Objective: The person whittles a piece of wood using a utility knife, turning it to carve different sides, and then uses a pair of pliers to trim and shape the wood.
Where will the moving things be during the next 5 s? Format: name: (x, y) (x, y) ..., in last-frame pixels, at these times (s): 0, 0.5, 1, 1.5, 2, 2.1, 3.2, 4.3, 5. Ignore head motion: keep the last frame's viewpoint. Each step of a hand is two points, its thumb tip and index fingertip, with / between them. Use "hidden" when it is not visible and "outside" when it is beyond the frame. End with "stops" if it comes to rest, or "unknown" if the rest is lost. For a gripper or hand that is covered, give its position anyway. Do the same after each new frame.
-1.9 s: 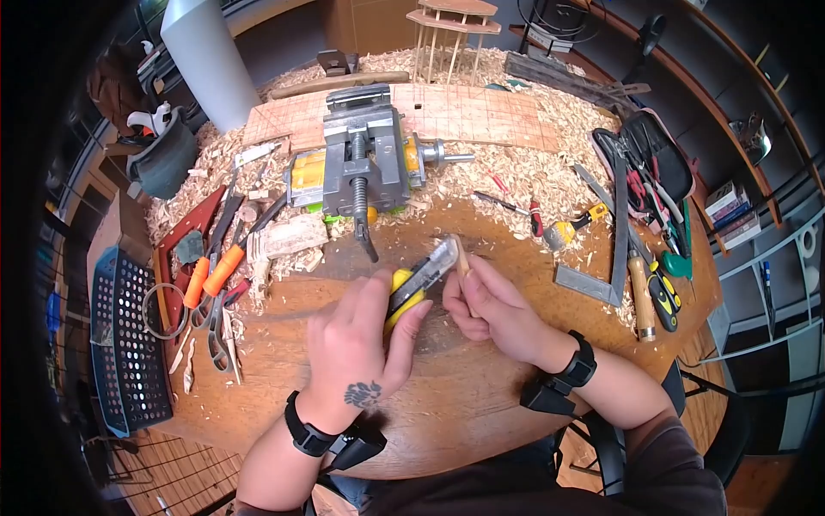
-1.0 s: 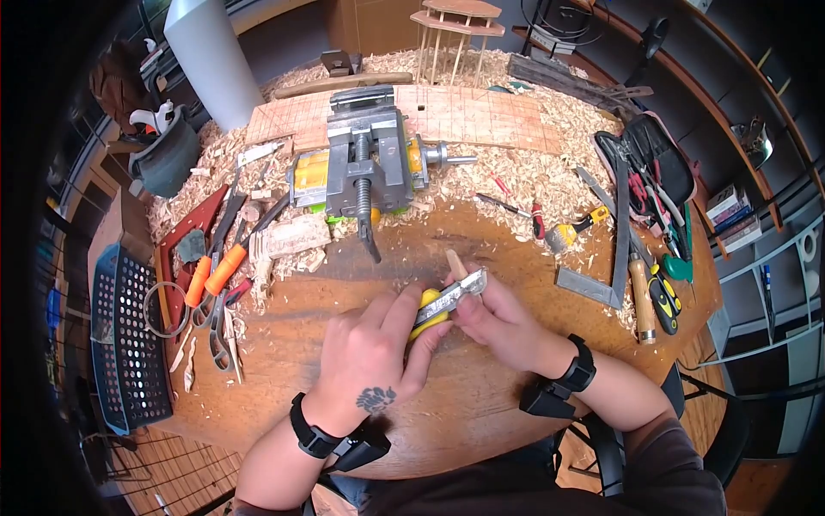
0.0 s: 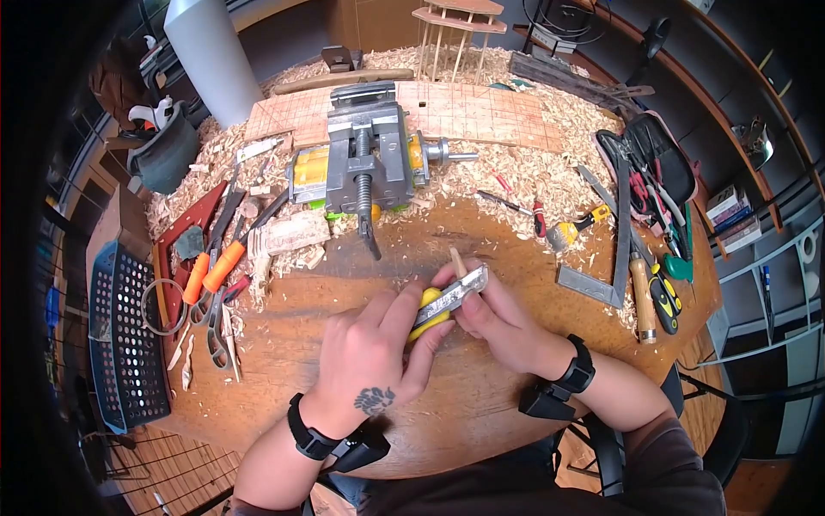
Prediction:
right hand: (460, 293)/(437, 285) (455, 295)/(452, 293) (455, 288)/(446, 295) (458, 287)/(444, 297) (471, 293)/(441, 294) (466, 296)/(441, 295) (462, 292)/(451, 275) (458, 292)/(445, 292) (463, 293)/(445, 281)

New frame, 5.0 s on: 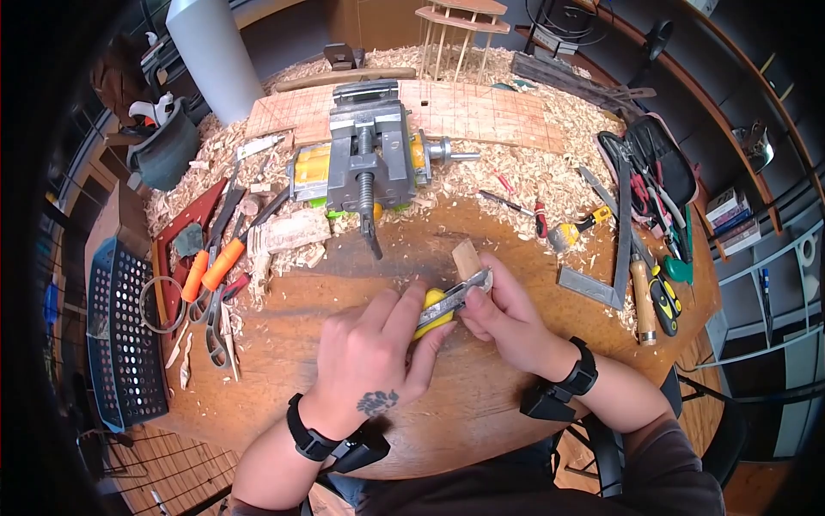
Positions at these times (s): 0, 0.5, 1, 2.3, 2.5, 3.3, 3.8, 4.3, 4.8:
yellow and black utility knife: (442, 306) (443, 301) (445, 302) (433, 292) (432, 291) (442, 308) stops
left hand: (439, 327)/(419, 284) (437, 324)/(420, 283) (439, 323)/(421, 282) (431, 317)/(404, 275) (431, 318)/(408, 281) (443, 331)/(425, 296) (441, 324)/(419, 289) stops
right hand: (465, 293)/(447, 281) (460, 292)/(441, 281) (467, 293)/(451, 294) (467, 283)/(441, 281) (477, 278)/(433, 270) (465, 295)/(439, 277) (455, 291)/(447, 280) (457, 292)/(450, 280) (457, 296)/(455, 288)

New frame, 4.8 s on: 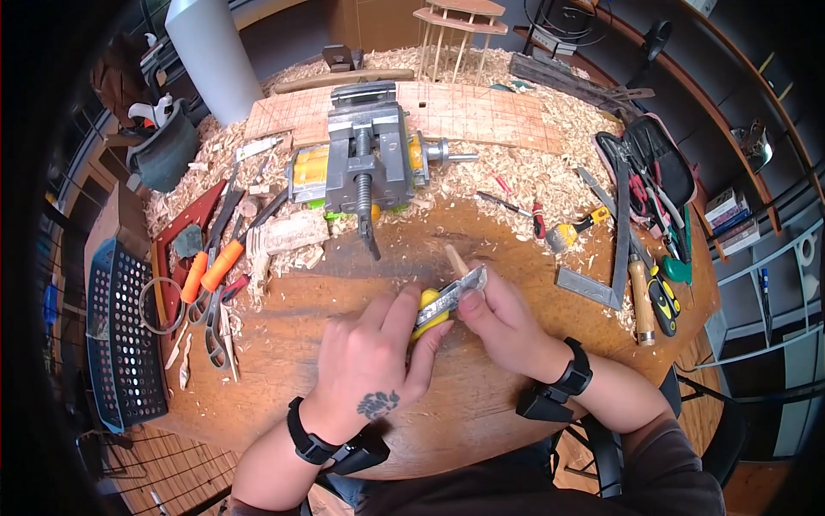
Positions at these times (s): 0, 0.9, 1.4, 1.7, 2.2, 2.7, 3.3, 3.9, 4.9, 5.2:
small flat piece of light wood: (462, 267) (477, 273) (466, 261) (467, 261) (469, 271) (482, 274) (470, 270) (466, 268) (461, 260) (464, 260)
left hand: (437, 327)/(418, 289) (427, 315)/(404, 277) (437, 326)/(417, 291) (438, 327)/(419, 293) (437, 328)/(417, 290) (430, 315)/(407, 277) (436, 325)/(415, 286) (432, 321)/(410, 282) (436, 327)/(417, 295) (434, 323)/(413, 293)
right hand: (455, 296)/(453, 289) (455, 285)/(456, 288) (459, 291)/(451, 284) (465, 290)/(450, 287) (456, 291)/(449, 295) (453, 285)/(454, 293) (451, 292)/(452, 289) (462, 287)/(454, 289) (470, 279)/(454, 285) (461, 280)/(463, 297)

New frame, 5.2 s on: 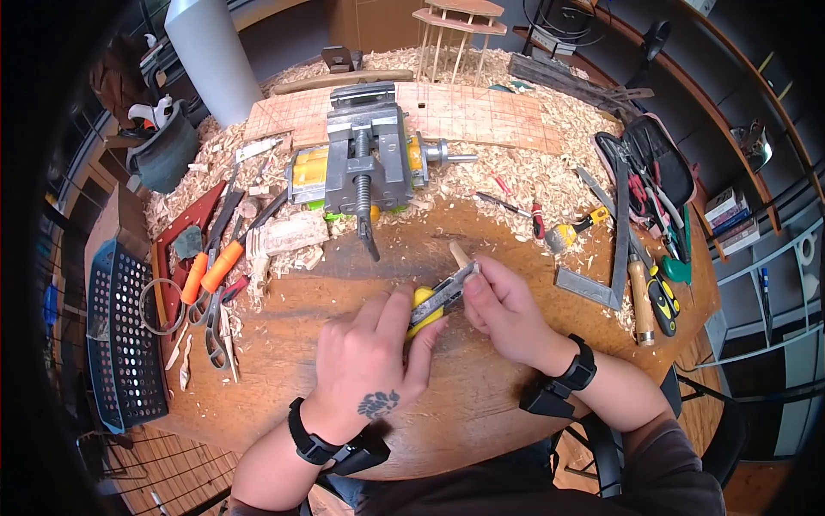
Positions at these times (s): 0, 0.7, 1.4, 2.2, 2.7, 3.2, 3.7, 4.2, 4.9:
yellow and black utility knife: (434, 301) (409, 275) (434, 296) (440, 305) (436, 298) stops
small flat piece of light wood: (463, 261) (466, 256) (468, 275) (459, 273) (460, 270) (456, 272) (456, 271) (460, 274) (469, 280)
left hand: (434, 323)/(413, 294) (410, 302)/(380, 263) (428, 324)/(407, 293) (435, 330)/(414, 311) (429, 323)/(407, 287) (430, 323)/(409, 287) (431, 326)/(411, 291) (435, 328)/(415, 290) (424, 322)/(408, 282)
right hand: (460, 280)/(462, 298) (474, 264)/(462, 300) (482, 272)/(434, 274) (452, 299)/(441, 278) (449, 291)/(451, 283) (450, 293)/(443, 282) (452, 293)/(440, 274) (453, 295)/(445, 284) (448, 292)/(447, 290)

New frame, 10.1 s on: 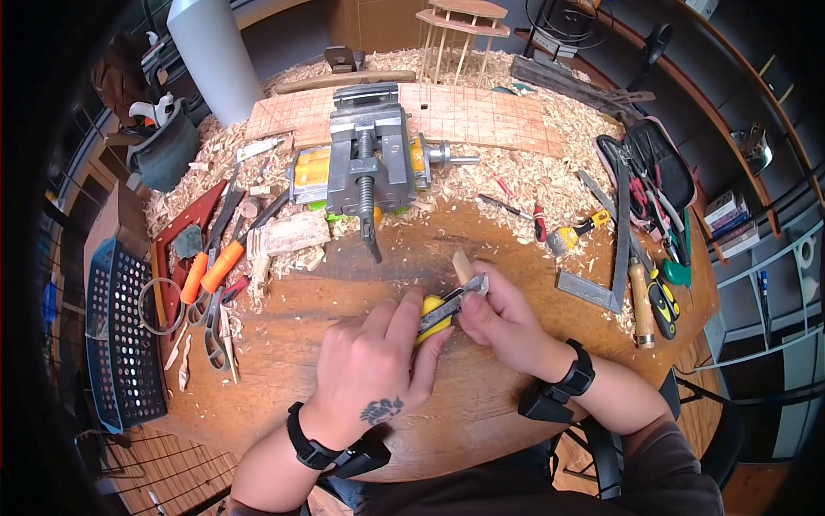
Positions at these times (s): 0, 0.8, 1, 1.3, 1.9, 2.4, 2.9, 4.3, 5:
yellow and black utility knife: (441, 311) (440, 309) (441, 310) (443, 308) (452, 304) (419, 285) (440, 303) (442, 299) (449, 315)
left hand: (437, 333)/(417, 291) (434, 330)/(415, 291) (436, 331)/(415, 292) (436, 330)/(414, 291) (447, 323)/(432, 278) (424, 305)/(401, 265) (435, 324)/(419, 284) (435, 319)/(417, 278) (447, 337)/(431, 293)
right hand: (461, 299)/(447, 295) (452, 301)/(446, 303) (453, 299)/(448, 305) (455, 299)/(447, 305) (471, 285)/(459, 310) (466, 290)/(443, 292) (469, 293)/(426, 271) (456, 289)/(459, 294) (475, 299)/(436, 267)

